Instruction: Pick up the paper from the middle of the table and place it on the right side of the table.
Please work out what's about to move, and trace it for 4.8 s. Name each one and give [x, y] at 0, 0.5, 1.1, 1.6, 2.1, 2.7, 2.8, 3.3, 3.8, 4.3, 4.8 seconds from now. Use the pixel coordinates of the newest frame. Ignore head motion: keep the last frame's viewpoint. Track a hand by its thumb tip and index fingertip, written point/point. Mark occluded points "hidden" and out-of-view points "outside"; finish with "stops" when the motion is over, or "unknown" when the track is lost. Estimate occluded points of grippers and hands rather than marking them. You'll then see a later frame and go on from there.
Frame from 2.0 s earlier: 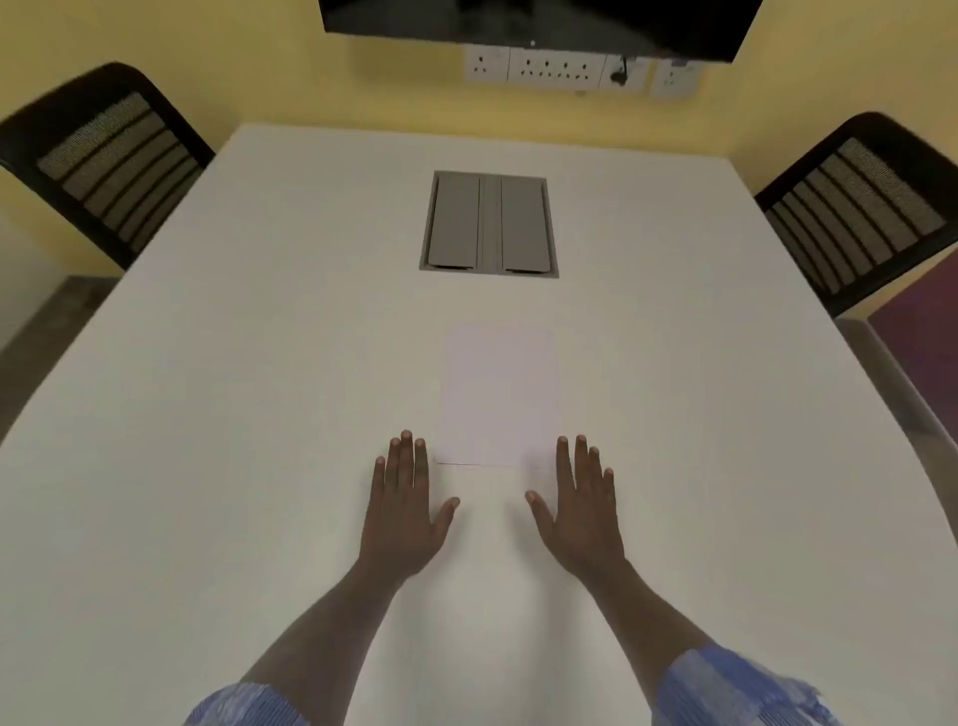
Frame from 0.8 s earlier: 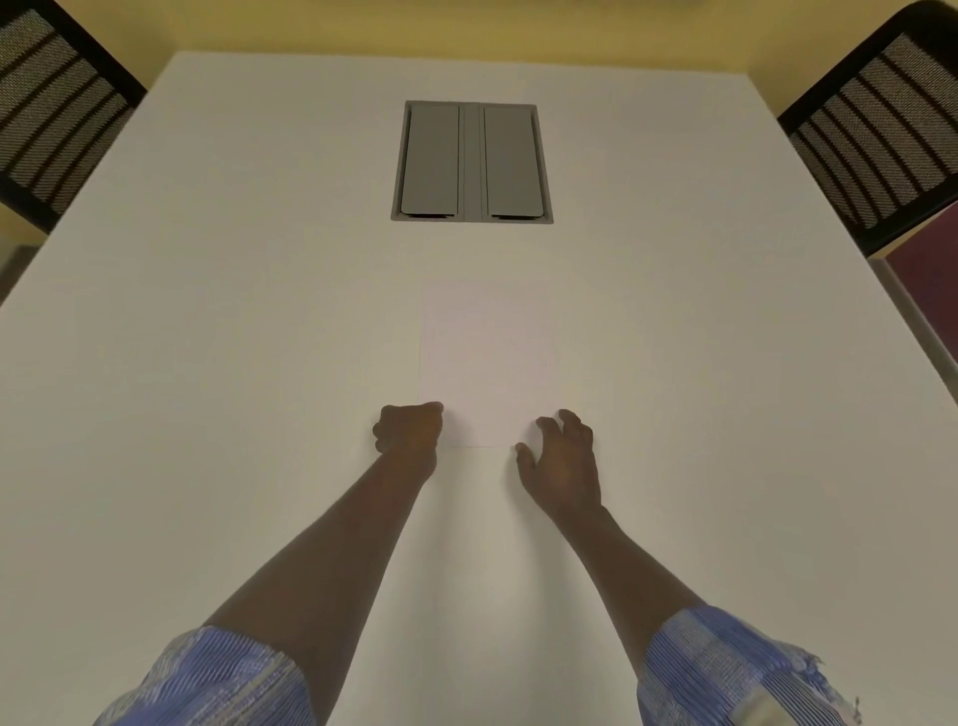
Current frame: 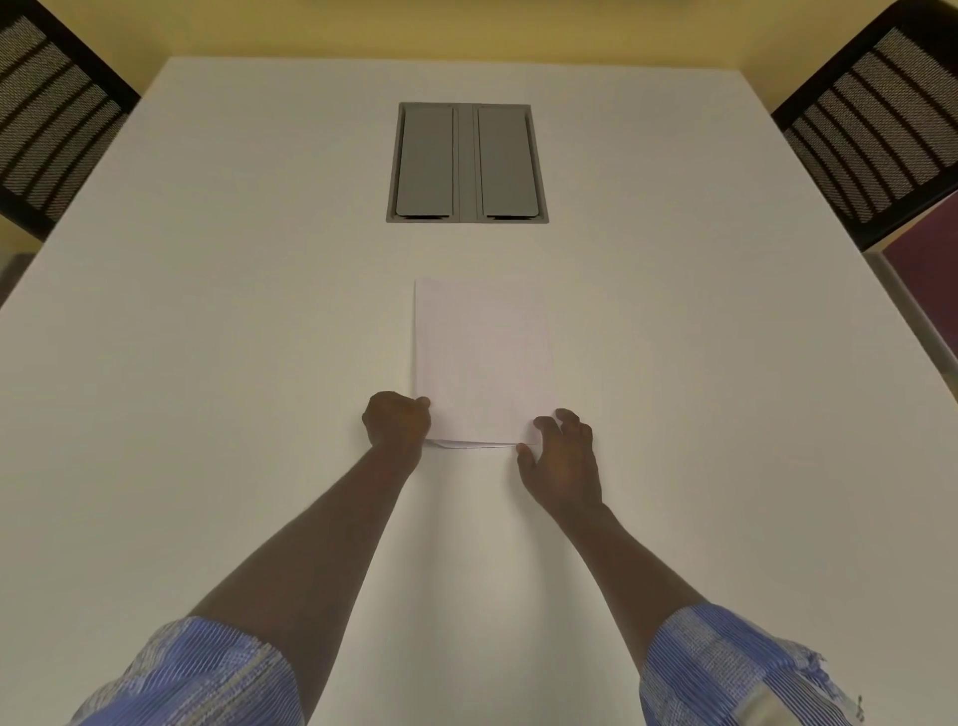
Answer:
white paper sheet: [482, 361] [482, 362] [487, 362] [546, 510] outside hidden hidden hidden hidden outside outside
left hand: [425, 397]/[413, 415] [430, 403]/[420, 417] [418, 404]/[421, 400] [449, 536]/[442, 531] outside unknown
right hand: [524, 448]/[539, 429] [524, 451]/[540, 431] [544, 418]/[579, 395] [594, 530]/[554, 535] outside unknown

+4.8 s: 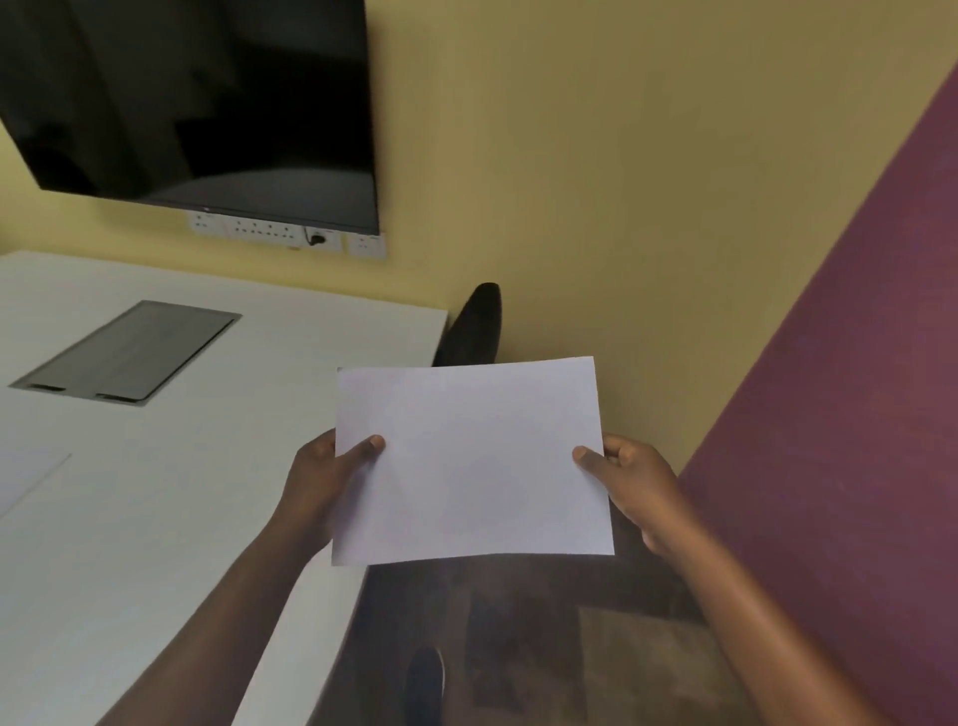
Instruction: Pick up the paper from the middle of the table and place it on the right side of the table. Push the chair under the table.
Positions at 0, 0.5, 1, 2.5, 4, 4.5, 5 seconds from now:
white paper sheet: [470, 461] [379, 331] [374, 379] [343, 373] stops
black mesh-back chair: [473, 328] [473, 328] [473, 328] [474, 333] [467, 365] stops
left hand: [382, 438]/[377, 434] [327, 306]/[322, 310] [336, 346]/[327, 347] [434, 385]/[392, 354] [334, 403]/[317, 387] [338, 395]/[318, 377] [384, 418]/[352, 387]
right hand: [577, 448]/[568, 450] [440, 323]/[437, 325] [415, 370]/[414, 375] [449, 369]/[458, 348] [348, 413]/[362, 392] [355, 405]/[372, 376] [402, 429]/[422, 381]

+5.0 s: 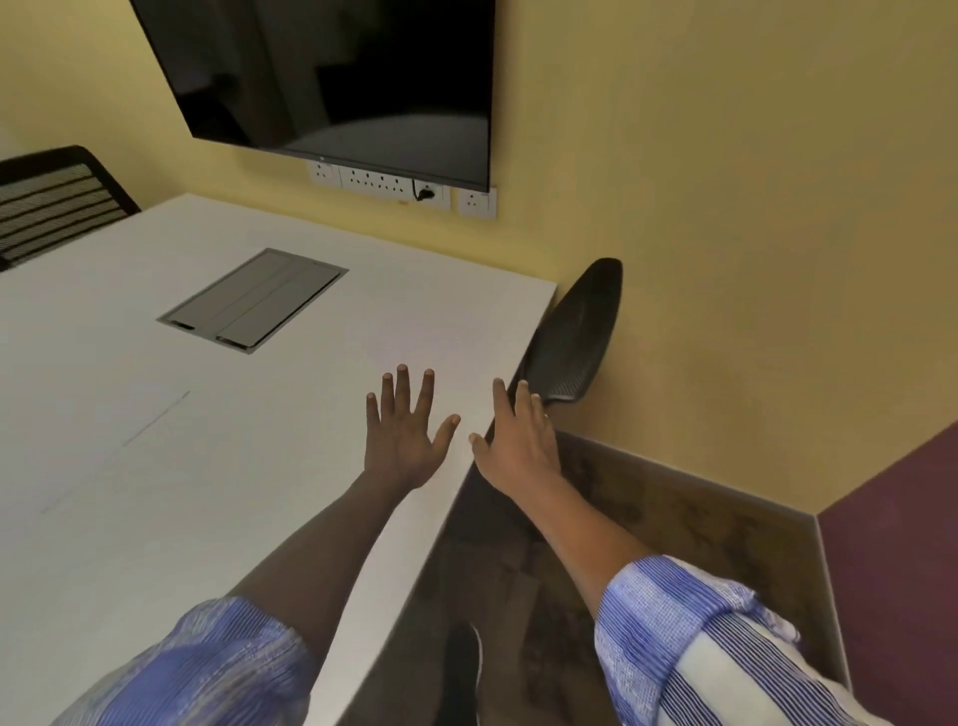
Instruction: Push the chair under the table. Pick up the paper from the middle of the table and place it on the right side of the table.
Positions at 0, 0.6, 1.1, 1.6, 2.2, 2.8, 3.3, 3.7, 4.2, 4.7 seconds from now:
left hand: [451, 416]/[423, 373] [319, 617]/[289, 513] outside unknown
right hand: [470, 431]/[500, 378] [395, 649]/[465, 552] outside unknown

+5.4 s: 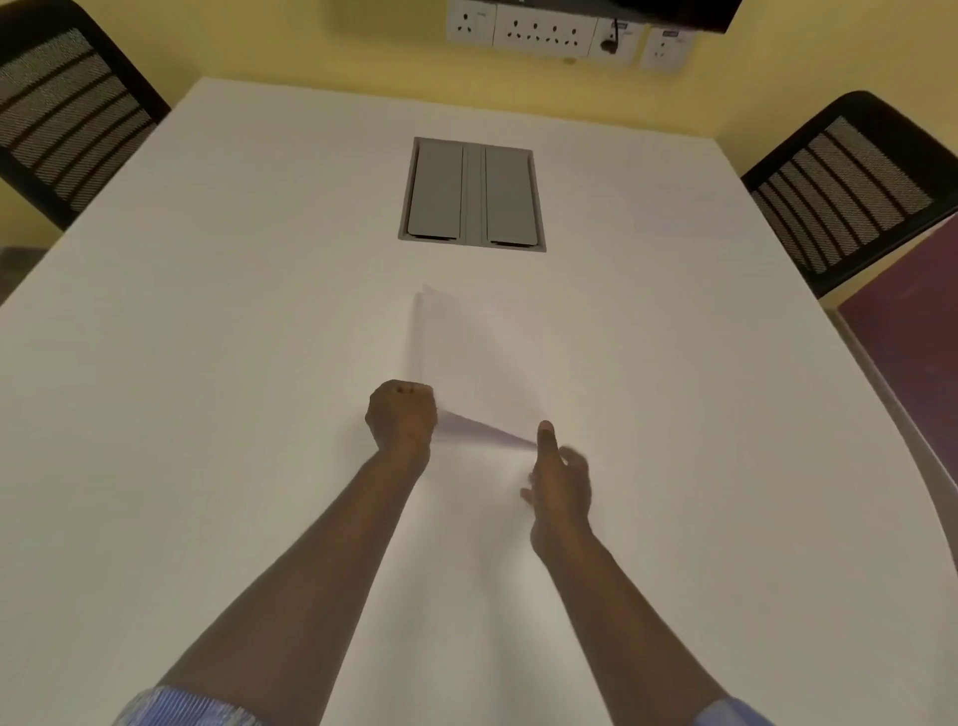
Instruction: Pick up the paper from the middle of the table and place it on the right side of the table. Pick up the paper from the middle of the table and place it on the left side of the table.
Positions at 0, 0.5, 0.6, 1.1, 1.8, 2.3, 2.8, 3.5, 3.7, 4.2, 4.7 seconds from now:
white paper sheet: [479, 367] [569, 486] [592, 528] [729, 641] [764, 632] [741, 604] [734, 594] [754, 553] stops
left hand: [419, 397]/[429, 401] [538, 587]/[535, 582] [560, 597]/[563, 589] [613, 614]/[612, 616] [738, 695]/[678, 607] [724, 655]/[662, 576] [723, 640]/[663, 560] [476, 456]/[424, 432] [483, 449]/[429, 423] [500, 454]/[453, 402] [436, 410]/[425, 421]
right hand: [543, 425]/[550, 448] [631, 542]/[623, 533] [671, 588]/[663, 570] [871, 717]/[862, 705] [879, 707]/[921, 684] [794, 706]/[815, 661] [772, 686]/[799, 648] [529, 478]/[545, 436] [507, 466]/[524, 426] stops

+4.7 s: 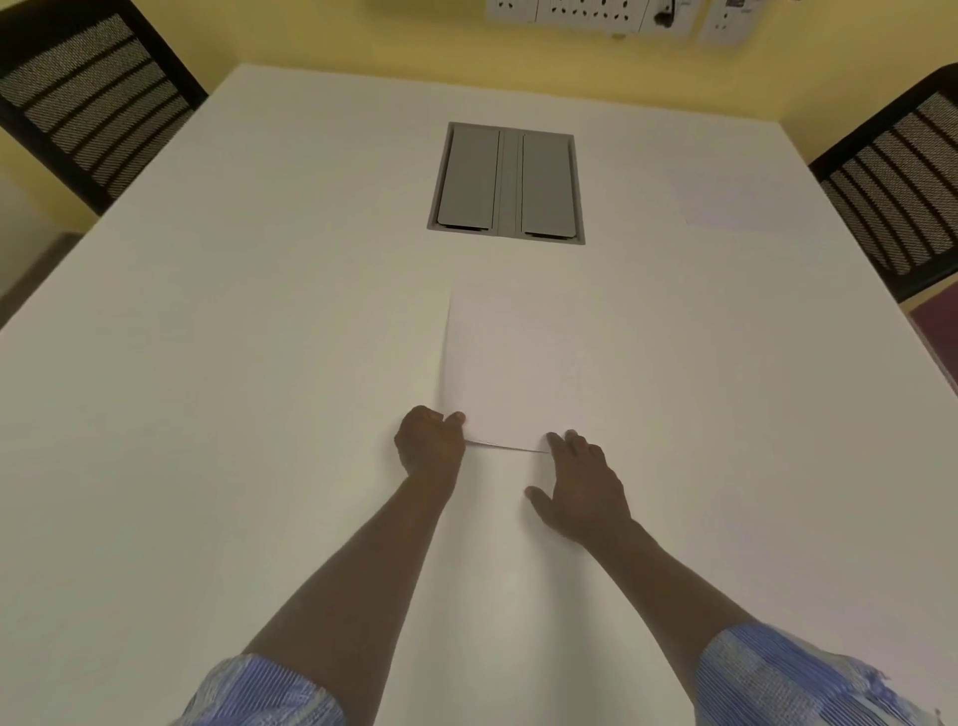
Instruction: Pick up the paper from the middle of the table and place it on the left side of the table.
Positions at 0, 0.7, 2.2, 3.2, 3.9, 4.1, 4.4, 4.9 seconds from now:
white paper sheet: [512, 370] [453, 373] outside outside outside outside outside [120, 115]
left hand: [459, 414]/[447, 426] [377, 427]/[384, 422] unknown
right hand: [529, 485]/[552, 436] [519, 475]/[566, 417] unknown

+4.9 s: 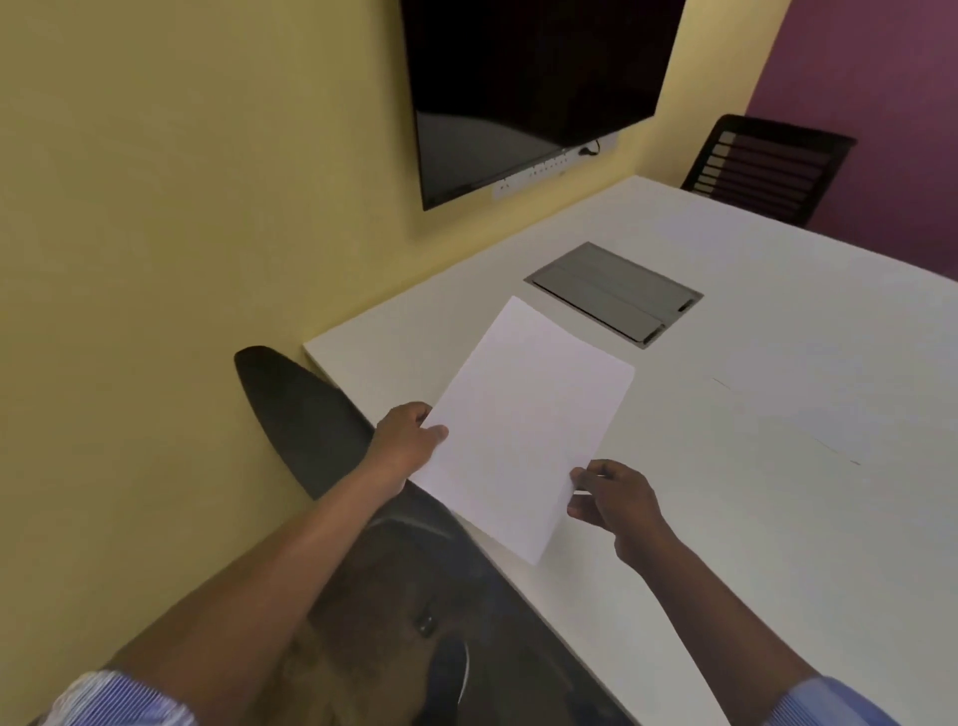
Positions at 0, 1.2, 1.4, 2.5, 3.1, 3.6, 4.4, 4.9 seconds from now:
white paper sheet: [522, 424] [484, 420] [484, 416] hidden hidden hidden [525, 415] [525, 415]
left hand: [445, 424]/[446, 426] [469, 446]/[457, 400] [471, 445]/[458, 398] outside outside outside outside [951, 486]/[890, 451]
right hand: [576, 473]/[577, 481] [509, 449]/[507, 453] [517, 449]/[515, 455] outside outside outside outside outside

